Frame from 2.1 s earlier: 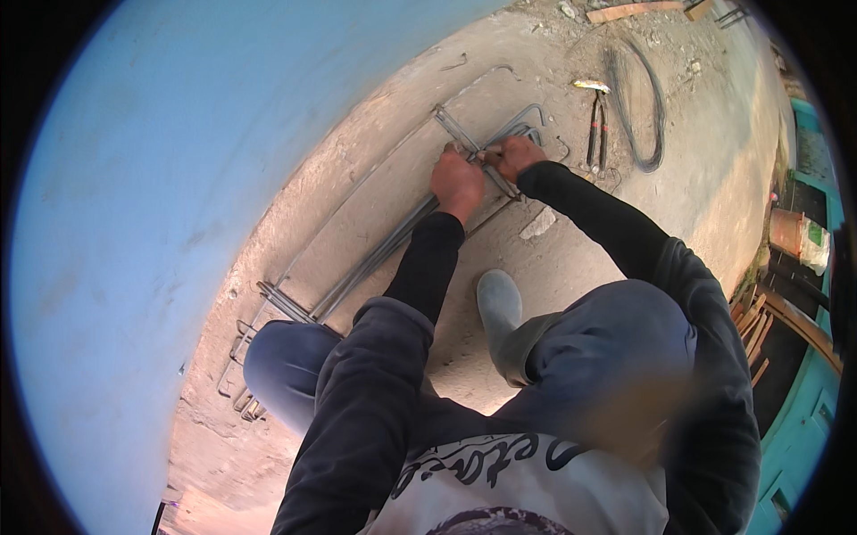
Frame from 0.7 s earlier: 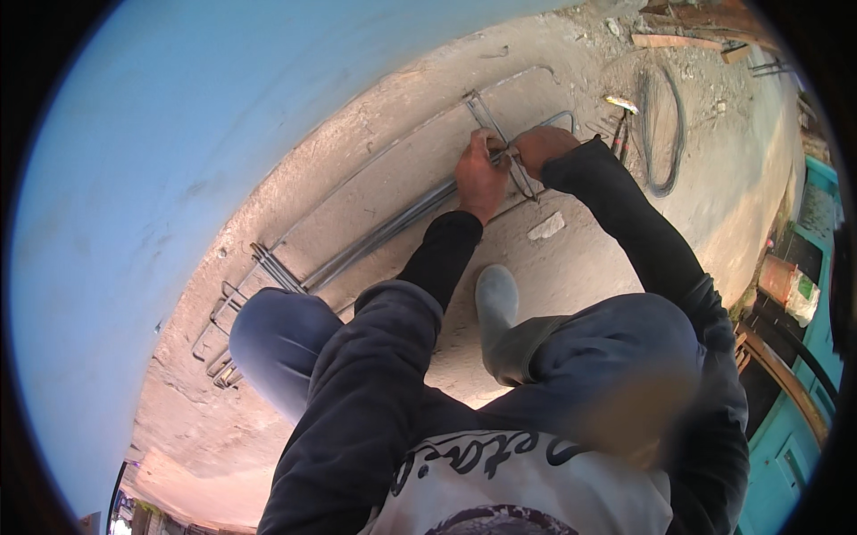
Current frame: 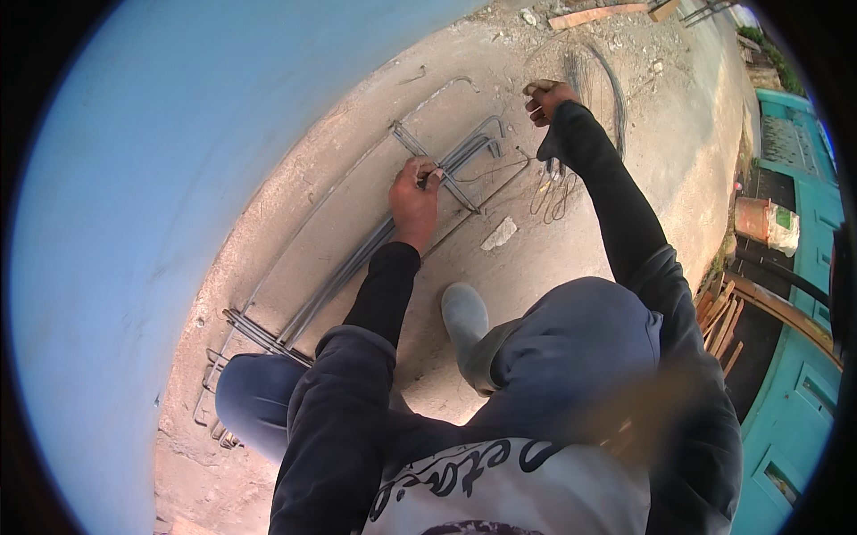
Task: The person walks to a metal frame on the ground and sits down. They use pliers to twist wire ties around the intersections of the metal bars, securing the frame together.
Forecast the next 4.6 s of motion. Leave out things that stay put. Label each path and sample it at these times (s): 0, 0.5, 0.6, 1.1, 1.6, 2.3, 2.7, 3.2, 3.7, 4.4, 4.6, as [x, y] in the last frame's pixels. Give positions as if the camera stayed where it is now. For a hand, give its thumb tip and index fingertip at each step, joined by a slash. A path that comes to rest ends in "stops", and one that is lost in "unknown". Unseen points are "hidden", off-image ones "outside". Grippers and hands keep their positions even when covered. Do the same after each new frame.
pliers with red and black handles: [553, 163] [561, 130] [557, 133] [564, 138] [471, 146] [395, 200] [378, 205] [422, 201] [436, 200] [414, 200] [405, 196]
length of thin tie wire: [542, 195] [541, 212] [541, 211] [549, 200] [550, 211] [556, 207] [546, 215] [531, 225] [527, 234] [495, 252] [472, 254]
long steel rebar frame: [359, 254] [351, 263] [349, 266] [347, 260] [344, 274] stops
left hand: [440, 173]/[434, 164] [431, 183]/[428, 173] [425, 185]/[422, 175] [434, 180]/[428, 180] stops
right hand: [524, 96]/[523, 101] [548, 157]/[569, 141] [544, 155]/[564, 144] [560, 160]/[556, 157] [559, 134]/[524, 120] [530, 155]/[503, 145] [522, 177]/[487, 144] [516, 175]/[516, 156] [518, 175]/[515, 162] [510, 180]/[516, 179] [516, 175]/[514, 168]

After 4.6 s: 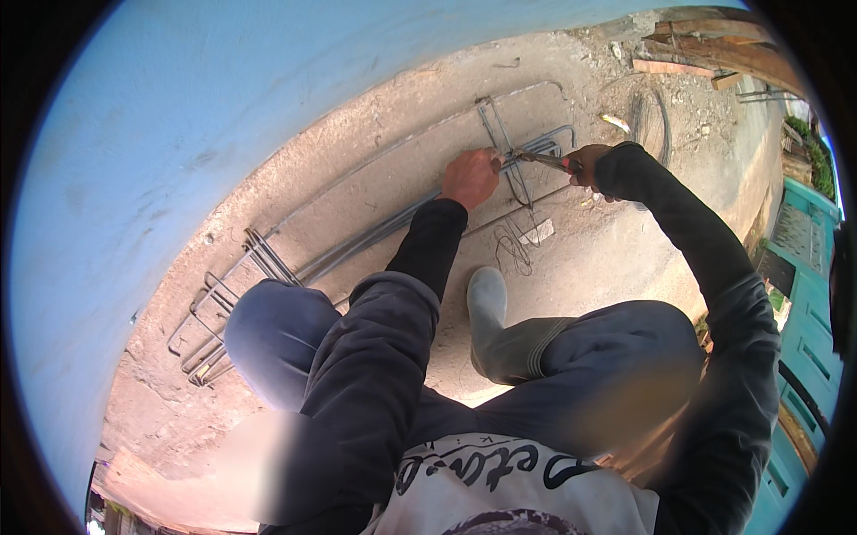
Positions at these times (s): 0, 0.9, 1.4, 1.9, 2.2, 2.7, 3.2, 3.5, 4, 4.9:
pliers with red and black handles: [556, 162] [553, 167] [552, 167] [556, 161] [561, 161] [558, 162] [558, 163] [561, 166] [562, 161] [573, 163]
length of thin tie wire: [514, 241] [497, 244] [511, 236] [484, 193] [495, 78] [506, 72] [538, 80] [552, 79] [539, 67] [571, 150]
long steel rebar frame: [372, 233] [388, 216] [388, 213] [388, 214] [388, 215] [383, 217] [386, 217] [385, 217] [384, 226] [378, 230]
left hand: [499, 161]/[495, 157] [499, 108]/[484, 99] [499, 109]/[479, 103] [500, 109]/[479, 101] [503, 109]/[482, 101] [504, 111]/[480, 102] [505, 110]/[481, 101] [507, 111]/[482, 100] [525, 127]/[520, 113] [556, 163]/[559, 150]
right hand: [576, 181]/[573, 174] [571, 185]/[574, 181] [573, 184]/[571, 185] [578, 168]/[580, 156] [593, 173]/[585, 160] [593, 167]/[588, 157] [591, 173]/[586, 162] [590, 175]/[588, 165] [588, 167]/[590, 168] [583, 172]/[592, 164]

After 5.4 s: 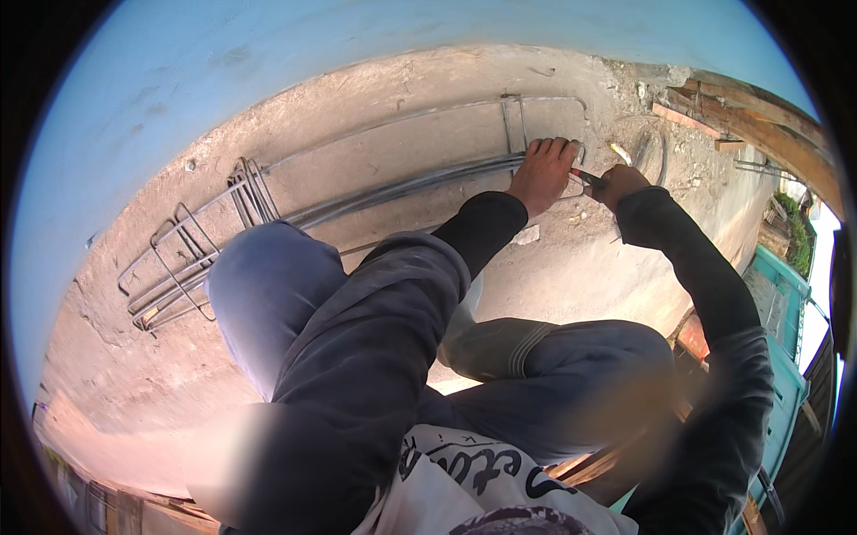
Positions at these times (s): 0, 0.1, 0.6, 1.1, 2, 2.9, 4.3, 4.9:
pliers with red and black handles: [585, 178] [589, 184] [585, 165] [586, 180] [595, 156] [596, 180] [571, 194] [596, 232]
length of thin tie wire: [584, 211] [611, 238] hidden hidden [614, 136] [622, 234] [555, 252] [535, 108]
left hand: [567, 172]/[577, 151] [571, 177]/[580, 159] [572, 168]/[576, 159] [572, 183]/[571, 164] [572, 159]/[572, 150] [574, 178]/[576, 165] [572, 157]/[564, 166] [550, 101]/[550, 118]
right hand: [590, 189]/[608, 198] [588, 193]/[605, 213] [602, 166]/[604, 161] [585, 192]/[600, 207] [622, 175]/[622, 152] [609, 193]/[615, 181] [590, 218]/[570, 208] [588, 253]/[592, 239]

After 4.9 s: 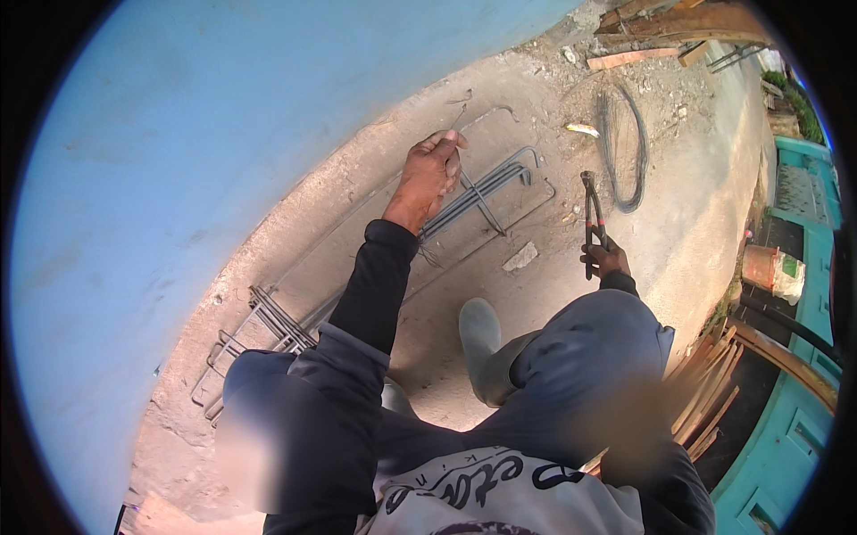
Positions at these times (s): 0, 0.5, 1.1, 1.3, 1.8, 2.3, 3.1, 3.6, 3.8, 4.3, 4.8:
pliers with red and black handles: [593, 221] [525, 233] stops
length of thin tie wire: [449, 147] [473, 129] [347, 228] [324, 253] hidden hidden hidden hidden hidden [399, 199] [461, 257]
rectangular steel stirrup: hidden hidden [306, 322] [306, 322] [303, 318] [311, 313] [319, 302] [334, 296] [366, 262] [381, 253] [391, 255]
rectangular steel stirrup: hidden hidden [282, 341] [285, 336] [262, 346] [253, 347] [253, 347] [253, 347] [253, 347] hidden hidden
rectangular steel stirrup: hidden hidden [297, 326] [297, 326] [297, 326] [292, 320] [285, 333] [287, 332] [287, 338] [288, 350] hidden
left hand: [457, 133]/[467, 148] [481, 136]/[494, 152] [291, 265]/[291, 279] [285, 324]/[290, 325] [263, 346]/[265, 347] [294, 315]/[298, 316] [289, 335]/[295, 334] [285, 331]/[294, 334] [282, 334]/[292, 341] [325, 228]/[317, 212] [373, 209]/[365, 196]
right hand: [591, 246]/[592, 229] [554, 204]/[544, 199] [373, 238]/[381, 245] [343, 269]/[349, 273] [300, 317]/[311, 313] [311, 306]/[325, 312] [318, 293]/[335, 298] [329, 294]/[344, 290] [362, 259]/[381, 260] [394, 231]/[398, 244] [485, 210]/[479, 222]

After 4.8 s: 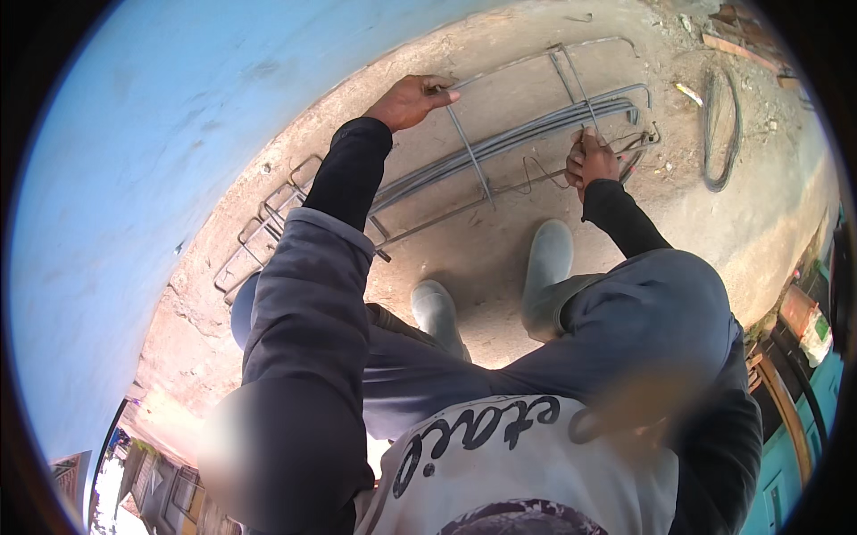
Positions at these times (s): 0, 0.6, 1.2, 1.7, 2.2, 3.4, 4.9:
length of thin tie wire: [542, 171] [630, 208] [587, 184] [553, 167] [525, 156] [539, 176] [483, 79]
rectangular steel stirrup: [470, 150] [456, 156] [477, 139] [490, 134] [491, 130] [502, 143] [501, 146]
left hand: [461, 95]/[448, 85] [449, 103]/[432, 92] [465, 94]/[445, 86] [482, 81]/[463, 75] [470, 77]/[461, 84] [488, 87]/[473, 89] [488, 87]/[473, 84]
right hand: [577, 129]/[569, 140] [587, 150]/[584, 162] [504, 195]/[507, 189] [518, 185]/[522, 178] [519, 184]/[524, 180] [525, 203]/[527, 195] [488, 99]/[489, 110]

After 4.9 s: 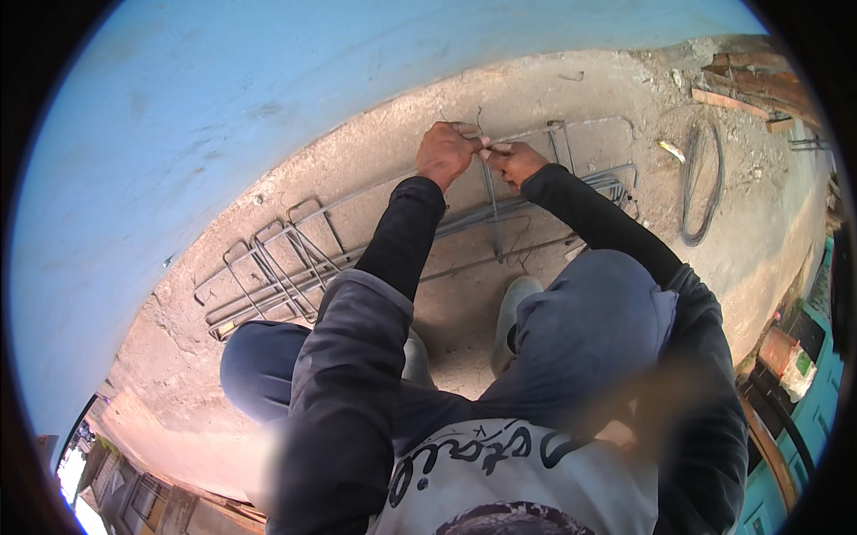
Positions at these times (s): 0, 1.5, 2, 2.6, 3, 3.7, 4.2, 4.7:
length of thin tie wire: [482, 134] [487, 156] [487, 157] [484, 152] [486, 156] [483, 157] [482, 155] [479, 150]
rectangular steel stirrup: [491, 201] [512, 203] stops
left hand: [486, 143]/[472, 137] [477, 150]/[475, 151] [474, 155]/[479, 154] [475, 143]/[473, 144] [473, 152]/[476, 154] [473, 156]/[474, 162] [481, 166]/[480, 162] [475, 157]/[472, 155]

